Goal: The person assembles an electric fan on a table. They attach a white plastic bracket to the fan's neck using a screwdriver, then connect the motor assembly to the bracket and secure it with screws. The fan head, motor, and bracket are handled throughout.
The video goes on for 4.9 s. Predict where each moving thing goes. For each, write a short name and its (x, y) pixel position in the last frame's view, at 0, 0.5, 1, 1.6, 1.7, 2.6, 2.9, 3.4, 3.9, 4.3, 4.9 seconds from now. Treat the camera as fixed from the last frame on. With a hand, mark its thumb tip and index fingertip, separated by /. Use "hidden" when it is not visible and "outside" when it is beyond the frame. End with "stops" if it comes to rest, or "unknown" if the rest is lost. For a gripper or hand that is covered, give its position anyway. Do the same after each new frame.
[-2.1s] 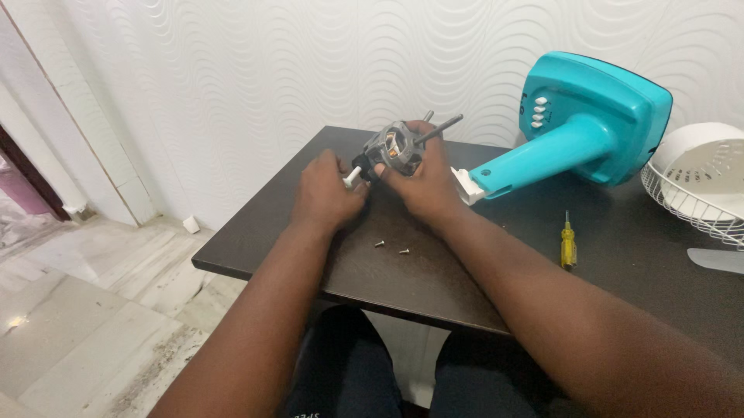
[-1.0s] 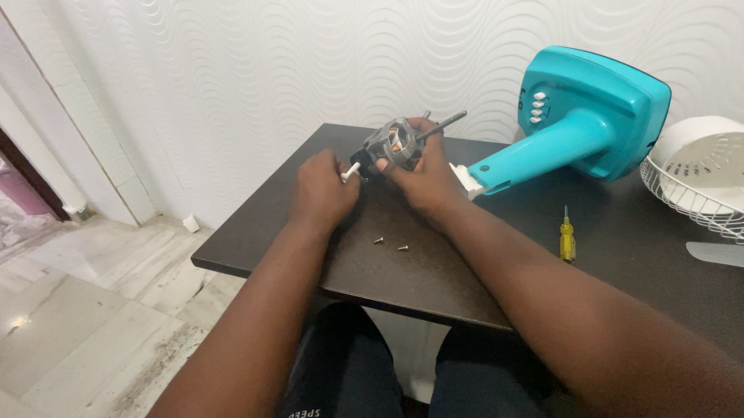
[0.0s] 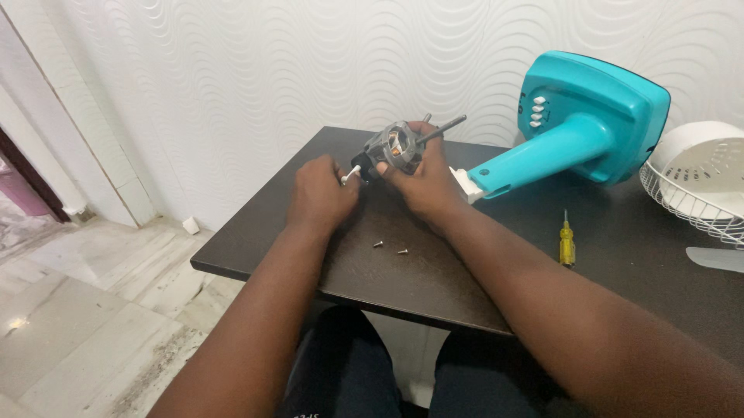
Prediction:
left hand: (353, 176)/(338, 181) (352, 176)/(340, 180) (343, 167)/(341, 189) (362, 170)/(342, 178) (361, 170)/(342, 178) (366, 174)/(347, 155) (361, 171)/(347, 152) (380, 192)/(349, 140) (384, 183)/(370, 123) (379, 185)/(362, 121) (383, 174)/(372, 120)
right hand: (382, 166)/(407, 126) (382, 168)/(408, 124) (383, 167)/(410, 125) (388, 163)/(414, 128) (389, 163)/(413, 128) (387, 162)/(407, 129) (382, 165)/(410, 125) (376, 164)/(401, 127) (383, 160)/(401, 142) (395, 158)/(404, 141) (396, 169)/(407, 150)

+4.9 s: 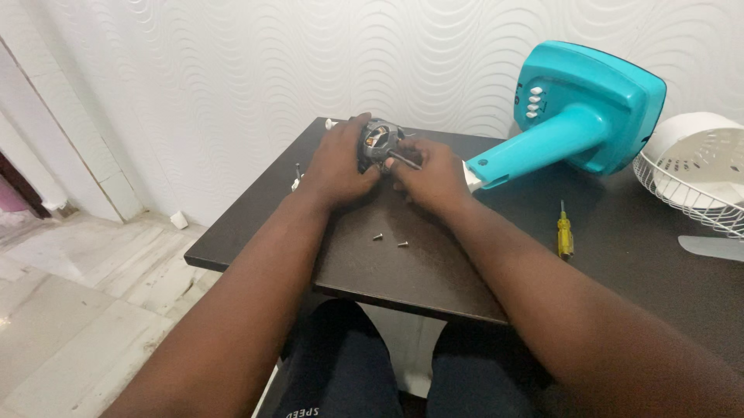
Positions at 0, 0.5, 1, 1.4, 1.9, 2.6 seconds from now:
left hand: (375, 167)/(365, 112) (376, 166)/(365, 113) (383, 159)/(383, 124) (414, 165)/(418, 151) (492, 209)/(489, 192) (631, 210)/(627, 199)
right hand: (388, 162)/(399, 143) (396, 161)/(403, 151) (400, 153)/(402, 177) (442, 164)/(433, 185) (494, 203)/(484, 203) (640, 214)/(641, 207)

